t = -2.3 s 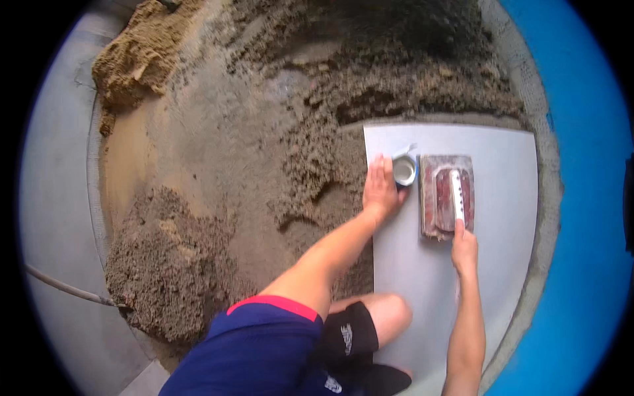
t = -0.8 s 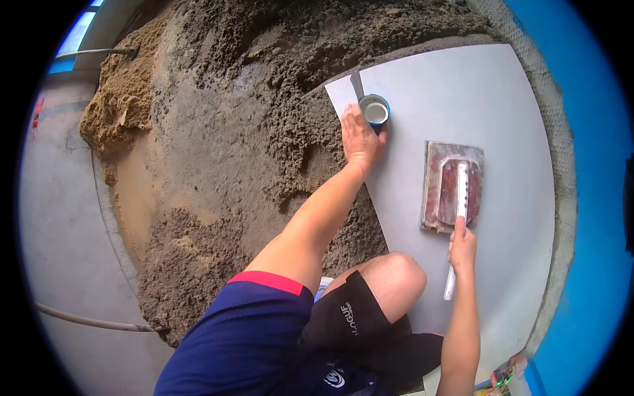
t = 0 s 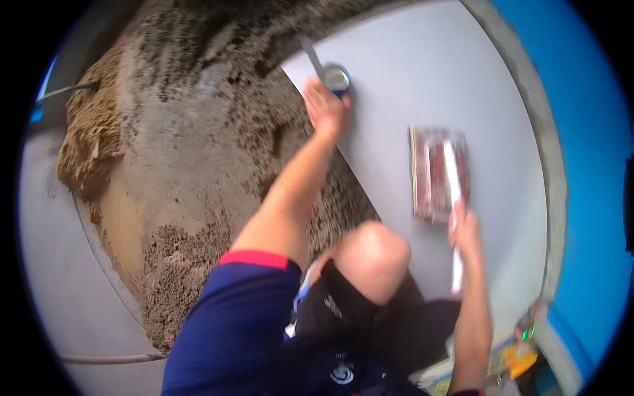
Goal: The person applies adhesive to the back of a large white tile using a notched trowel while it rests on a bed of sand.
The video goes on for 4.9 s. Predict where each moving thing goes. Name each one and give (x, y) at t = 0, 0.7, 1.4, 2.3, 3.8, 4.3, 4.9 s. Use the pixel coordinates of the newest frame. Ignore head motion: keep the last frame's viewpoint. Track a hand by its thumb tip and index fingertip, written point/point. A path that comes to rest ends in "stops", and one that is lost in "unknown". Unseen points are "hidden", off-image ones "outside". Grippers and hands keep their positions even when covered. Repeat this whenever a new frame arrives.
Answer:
tile beating paddle with white handle: (441, 178) (482, 192) (448, 212) (489, 213) (595, 241) (574, 227) (566, 239)
left hand: (348, 93)/(313, 75) (339, 87)/(306, 74) (337, 81)/(310, 73) (338, 77)/(313, 63) (409, 153)/(386, 128) (410, 150)/(387, 126) unknown
right hand: (460, 205)/(453, 221) (508, 247)/(489, 258) (444, 243)/(429, 260) (479, 239)/(456, 249) (571, 277)/(553, 280) (572, 263)/(554, 269) (555, 282)/(539, 285)

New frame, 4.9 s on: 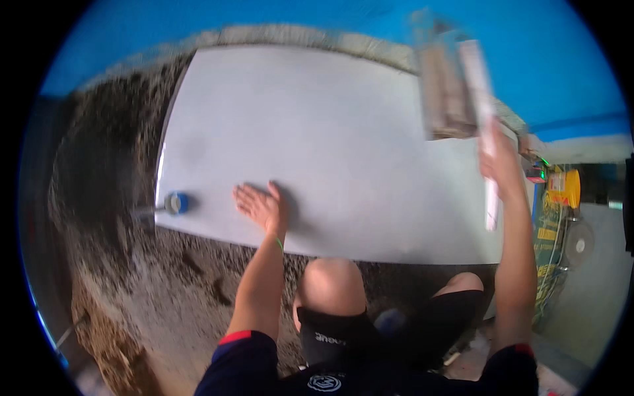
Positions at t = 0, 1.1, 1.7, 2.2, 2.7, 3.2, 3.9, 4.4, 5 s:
tile beating paddle with white handle: (451, 84) (398, 168) (417, 133) (358, 183) (307, 66) (255, 146) (283, 161) outside outside
right hand: (489, 128)/(480, 150) (451, 205)/(439, 227) (466, 186)/(448, 209) (377, 200)/(392, 212) (399, 109)/(387, 140) (303, 142)/(324, 169) (304, 162)/(324, 182) outside/(296, 14) outside/(261, 16)

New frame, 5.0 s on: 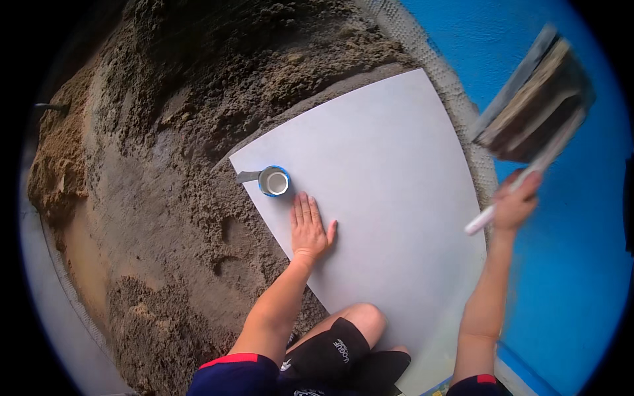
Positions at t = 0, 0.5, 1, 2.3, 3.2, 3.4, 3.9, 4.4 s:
tile beating paddle with white handle: (535, 104) (474, 82) (384, 167) (422, 361) (431, 343) (433, 334) (530, 354) (494, 311)
left hand: (332, 221)/(308, 198) (332, 218)/(309, 195) (332, 214)/(314, 191) (373, 263)/(387, 228) (386, 304)/(402, 277) (387, 303)/(386, 288) (385, 312)/(384, 295) (387, 313)/(386, 296)
right hand: (532, 174)/(511, 179) (510, 155)/(490, 169) (425, 193)/(419, 219) (419, 370)/(401, 370) (424, 355)/(409, 353) (428, 348)/(413, 346) (493, 380)/(486, 373) (489, 340)/(473, 341)

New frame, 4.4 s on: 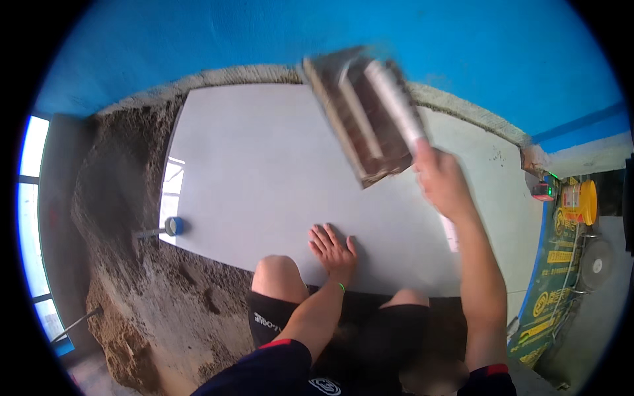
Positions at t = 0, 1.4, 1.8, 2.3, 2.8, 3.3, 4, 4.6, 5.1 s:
tile beating paddle with white handle: (367, 117) (472, 249) (508, 220) (493, 234) (484, 238) (456, 244) (482, 213) (373, 152) (390, 211)
left hand: (350, 239)/(325, 225) (347, 231)/(328, 218) (340, 227)/(320, 213) (341, 226)/(321, 212) (345, 223)/(322, 209) (349, 228)/(328, 213) (288, 210)/(274, 186) (289, 206)/(275, 184) (292, 206)/(280, 184)
right hand: (423, 143)/(421, 170) (464, 294)/(460, 294) (508, 280)/(492, 286) (502, 265)/(482, 279) (490, 258)/(477, 271) (458, 265)/(448, 276) (504, 257)/(485, 273) (400, 173)/(396, 198) (402, 238)/(406, 251)

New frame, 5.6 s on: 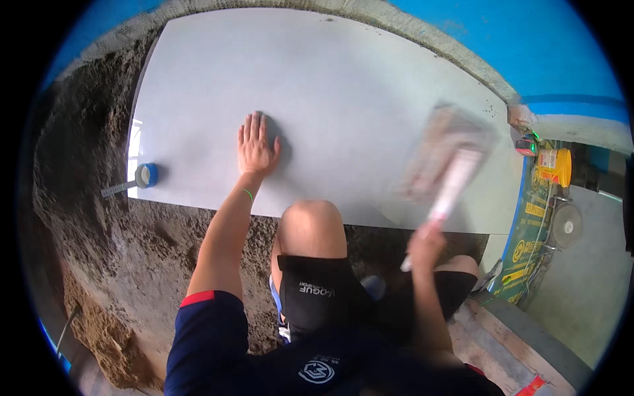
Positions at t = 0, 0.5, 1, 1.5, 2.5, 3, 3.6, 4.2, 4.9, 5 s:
tile beating paddle with white handle: (451, 160) (438, 132) (441, 181) (494, 167) (492, 209) (454, 186) (486, 174) (410, 125) (405, 122) (405, 127)
left hand: (276, 138)/(264, 116) (261, 136)/(250, 119) (260, 137)/(243, 121) (312, 162)/(297, 140) (308, 165)/(298, 146) (311, 163)/(300, 142) (319, 171)/(307, 147) (329, 167)/(314, 145) (161, 187)/(140, 198) (165, 166)/(139, 176)
right hand: (437, 212)/(432, 219) (450, 147)/(430, 171) (431, 199)/(413, 215) (494, 181)/(477, 189) (473, 231)/(460, 236) (451, 195)/(434, 210) (469, 214)/(455, 222) (411, 140)/(410, 156) (418, 136)/(426, 151) (426, 141)/(427, 150)

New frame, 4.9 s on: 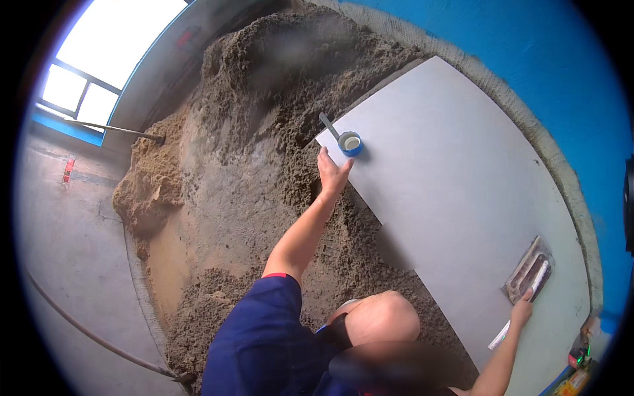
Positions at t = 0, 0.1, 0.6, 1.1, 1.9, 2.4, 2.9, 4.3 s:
tile beating paddle with white handle: (528, 272) (527, 276) (534, 267) (544, 303) (539, 275) (544, 283) (544, 299) outside
blue cup-shaped height gauge with metal ruler: (350, 144) (354, 137) (439, 200) (509, 353) outside outside stops
left hand: (351, 162)/(326, 149) (368, 152)/(341, 136) (439, 205)/(434, 176) (511, 328)/(521, 317) (527, 283)/(540, 261) (526, 279)/(538, 256) (518, 274)/(536, 247) (478, 299)/(495, 285)
right hand: (529, 288)/(523, 305) (532, 295)/(525, 304) (529, 270)/(515, 281) (496, 341)/(524, 329) outside (516, 372)/(522, 378) (526, 360)/(529, 369) outside

